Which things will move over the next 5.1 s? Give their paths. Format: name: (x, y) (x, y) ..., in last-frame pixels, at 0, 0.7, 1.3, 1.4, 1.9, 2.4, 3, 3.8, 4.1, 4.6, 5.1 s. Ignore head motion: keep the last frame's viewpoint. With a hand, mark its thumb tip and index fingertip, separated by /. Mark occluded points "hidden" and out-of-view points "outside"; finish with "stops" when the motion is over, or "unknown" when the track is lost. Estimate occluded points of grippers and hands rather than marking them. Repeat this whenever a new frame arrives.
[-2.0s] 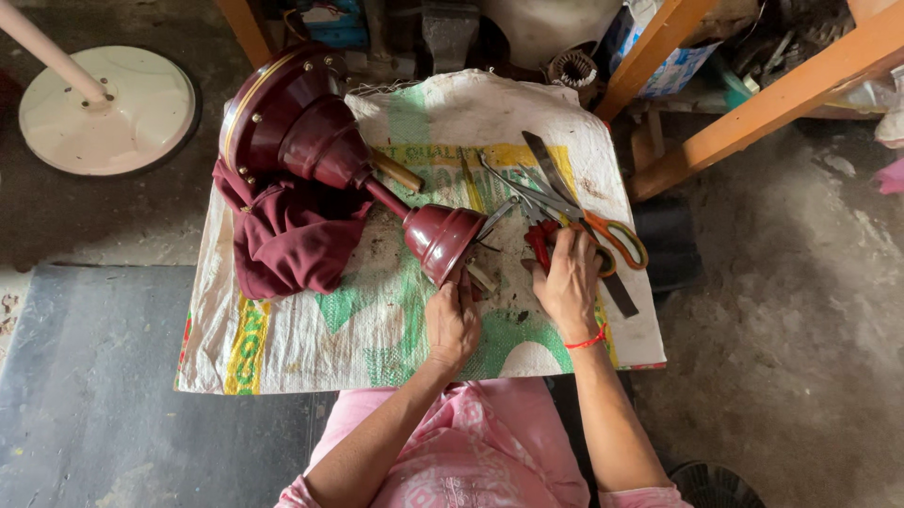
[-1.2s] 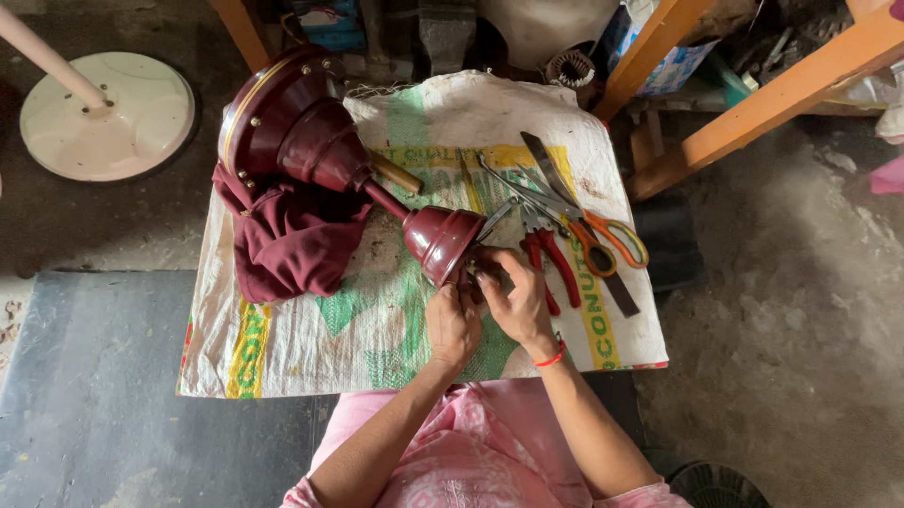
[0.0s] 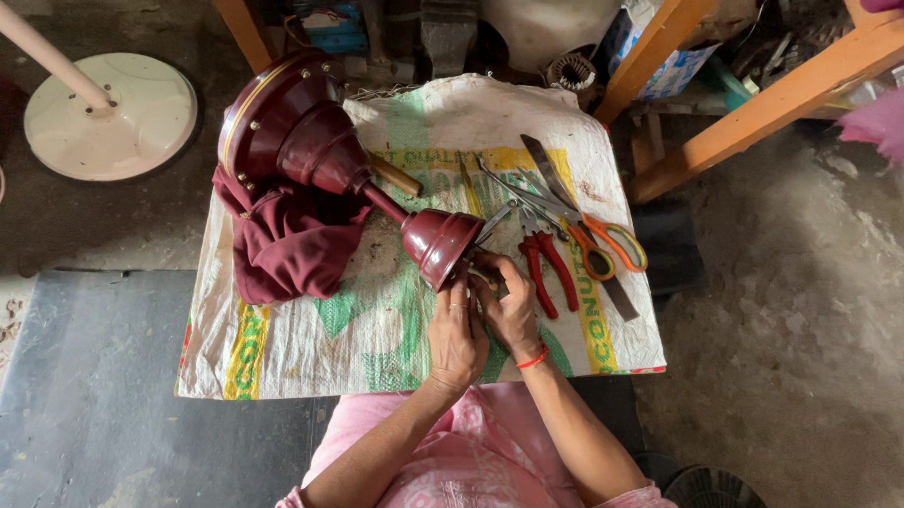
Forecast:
small yellow screwdriver: (469, 192) (469, 192) (517, 174) (528, 191) (517, 286) (517, 283) (532, 264) (505, 226) (505, 226) (502, 242) (502, 264)
left hand: (472, 303)/(461, 265) (478, 302)/(466, 261) (464, 295)/(449, 264) (469, 294)/(453, 260) (480, 294)/(459, 251) (475, 296)/(459, 259) (476, 295)/(460, 257) (469, 285)/(465, 263) stops
right hand: (478, 276)/(478, 255) (502, 186)/(504, 170) (513, 183)/(507, 172) (529, 211)/(534, 188) (510, 292)/(512, 275) (510, 288)/(510, 271) (522, 270)/(529, 254) (494, 227)/(505, 204) (491, 230)/(502, 209) (489, 244)/(499, 234) (493, 262)/(500, 255)

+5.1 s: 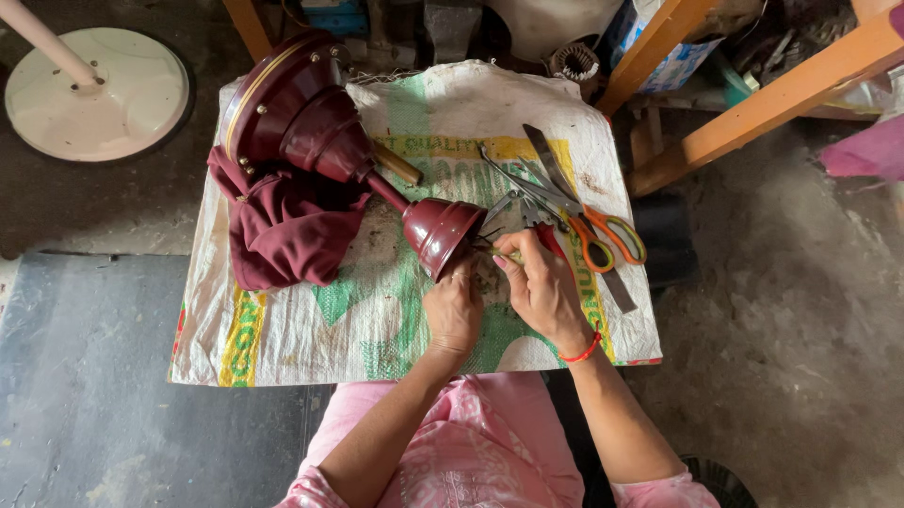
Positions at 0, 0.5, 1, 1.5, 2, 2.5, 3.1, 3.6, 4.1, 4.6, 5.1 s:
red-handled pliers: (541, 233) (541, 233) (541, 233) (541, 233) (541, 233) (541, 233) (541, 233) (538, 242) (526, 264) (534, 245) (524, 239)
small yellow screwdriver: (510, 255) (512, 265) (510, 283) (531, 265) (514, 261) (514, 235) (515, 208) (493, 205) stops
right hand: (501, 253)/(508, 246) (508, 266)/(518, 262) (508, 284)/(515, 282) (535, 268)/(541, 264) (505, 258)/(509, 255) (472, 250)/(478, 246) (523, 223)/(517, 196) (531, 283)/(554, 245) (544, 299)/(542, 277) (562, 253)/(558, 232) (560, 244)/(560, 231)

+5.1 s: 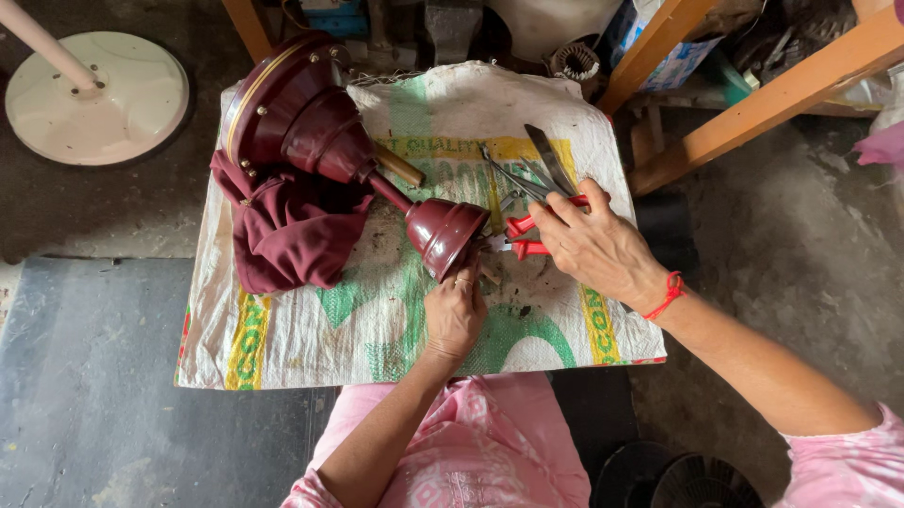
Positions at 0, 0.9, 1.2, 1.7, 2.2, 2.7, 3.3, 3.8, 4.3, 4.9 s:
red-handled pliers: (525, 238) (540, 246) (523, 283) (519, 288) (520, 285) (515, 288) (507, 305) (505, 306) (505, 311) (513, 295)
right hand: (562, 243)/(561, 230) (569, 278)/(551, 257) (540, 322)/(522, 310) (535, 325)/(518, 318) (536, 323)/(519, 315) (528, 331)/(522, 328) (510, 349)/(508, 343) (510, 349)/(507, 346) (516, 355)/(504, 349) (529, 332)/(518, 328)

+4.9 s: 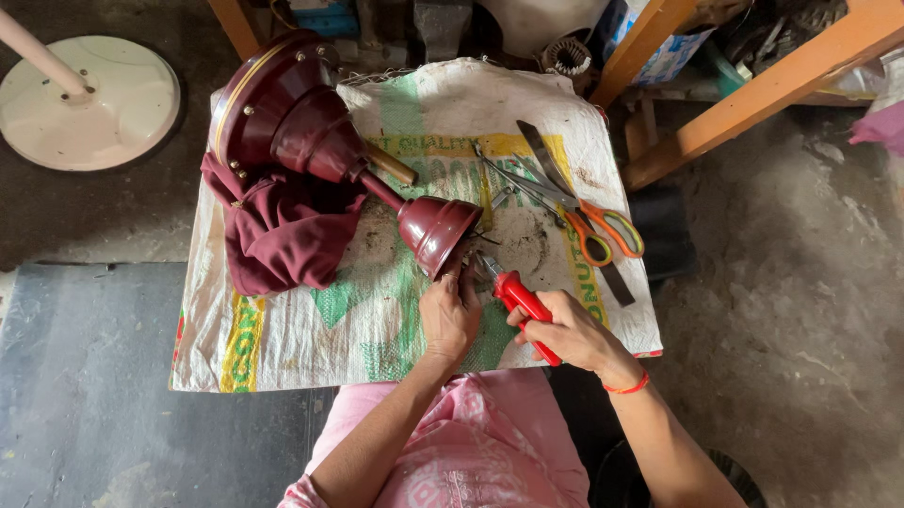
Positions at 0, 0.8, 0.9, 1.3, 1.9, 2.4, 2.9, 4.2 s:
left hand: (468, 274)/(464, 251) (469, 271)/(468, 253) (468, 271)/(466, 253) (469, 271)/(468, 255) (468, 276)/(468, 258) (467, 275)/(467, 263) (463, 271)/(467, 275) (466, 273)/(467, 258)
right hand: (528, 328)/(516, 324) (522, 325)/(513, 319) (526, 322)/(518, 316) (527, 318)/(518, 314) (529, 316)/(524, 315) (520, 333)/(515, 330) (513, 335)/(517, 312) (533, 310)/(539, 307)

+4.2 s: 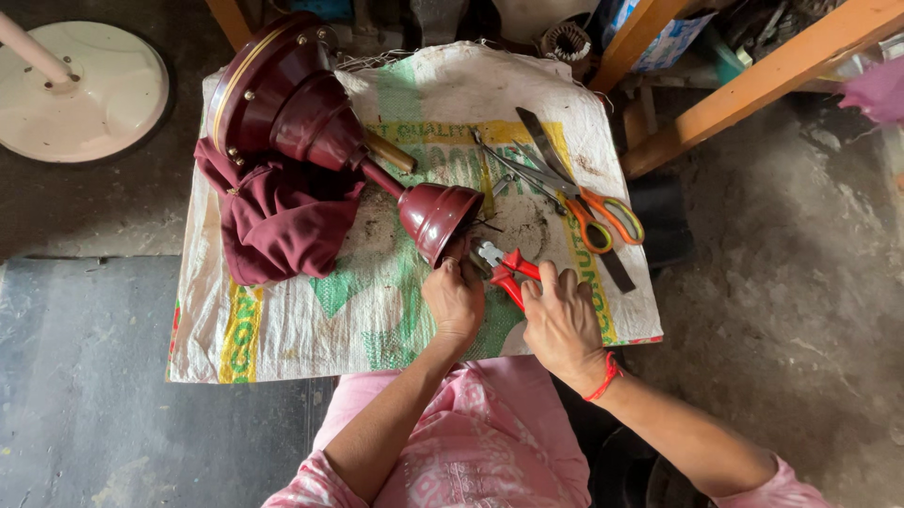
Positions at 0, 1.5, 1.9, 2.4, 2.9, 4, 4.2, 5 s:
maroon ceiling fan motor with downrod: (328, 134) (327, 137) (328, 131) (324, 122) (321, 126) (408, 154) (405, 152) (403, 91)
red-handled pliers: (510, 270) (519, 232) (521, 231) (524, 221) (524, 218) (559, 216) stops
left hand: (466, 260)/(466, 246) (466, 274)/(461, 252) (445, 290)/(435, 260) (386, 191)/(388, 165) (378, 158)/(375, 168) (445, 144)/(451, 125) (425, 170)/(444, 145) (433, 66)/(434, 72)
right hand: (534, 297)/(539, 294) (510, 260)/(531, 236) (512, 257)/(533, 233) (480, 269)/(494, 249) (523, 246)/(519, 241) (515, 247)/(517, 239) (506, 238)/(518, 227) (487, 128)/(469, 108)

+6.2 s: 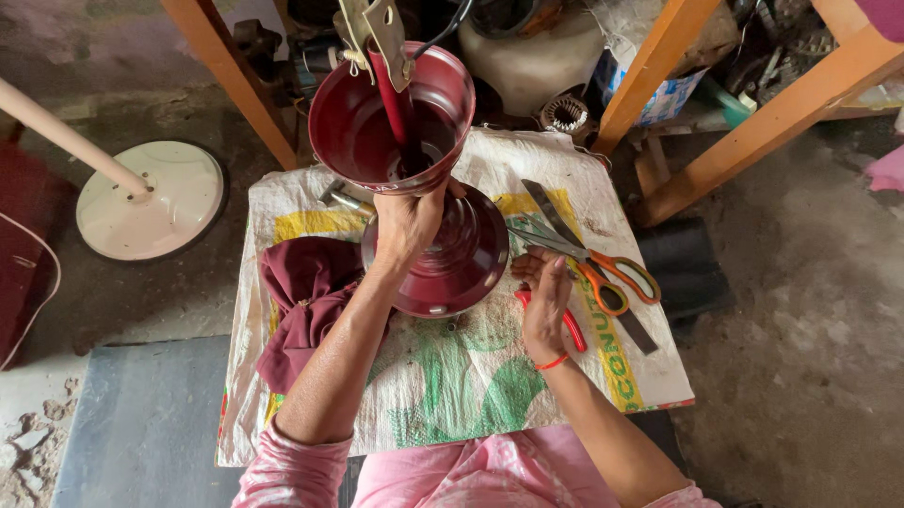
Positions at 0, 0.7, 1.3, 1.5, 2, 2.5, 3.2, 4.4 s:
maroon ceiling fan motor with downrod: (415, 190) (426, 191) (430, 193) (427, 191) (411, 194) (425, 211) (434, 220) (424, 205)
left hand: (445, 165)/(454, 183) (465, 173)/(465, 179) (464, 176)/(466, 188) (464, 174)/(466, 189) (445, 173)/(449, 189) (453, 197)/(454, 201) (459, 218)/(463, 225) (439, 203)/(447, 208)
right hand: (561, 255)/(526, 253) (523, 284)/(514, 265) (518, 277)/(516, 262) (503, 286)/(511, 261) (454, 306)/(457, 282) (516, 290)/(516, 279) (471, 216)/(458, 207) (552, 248)/(542, 247)

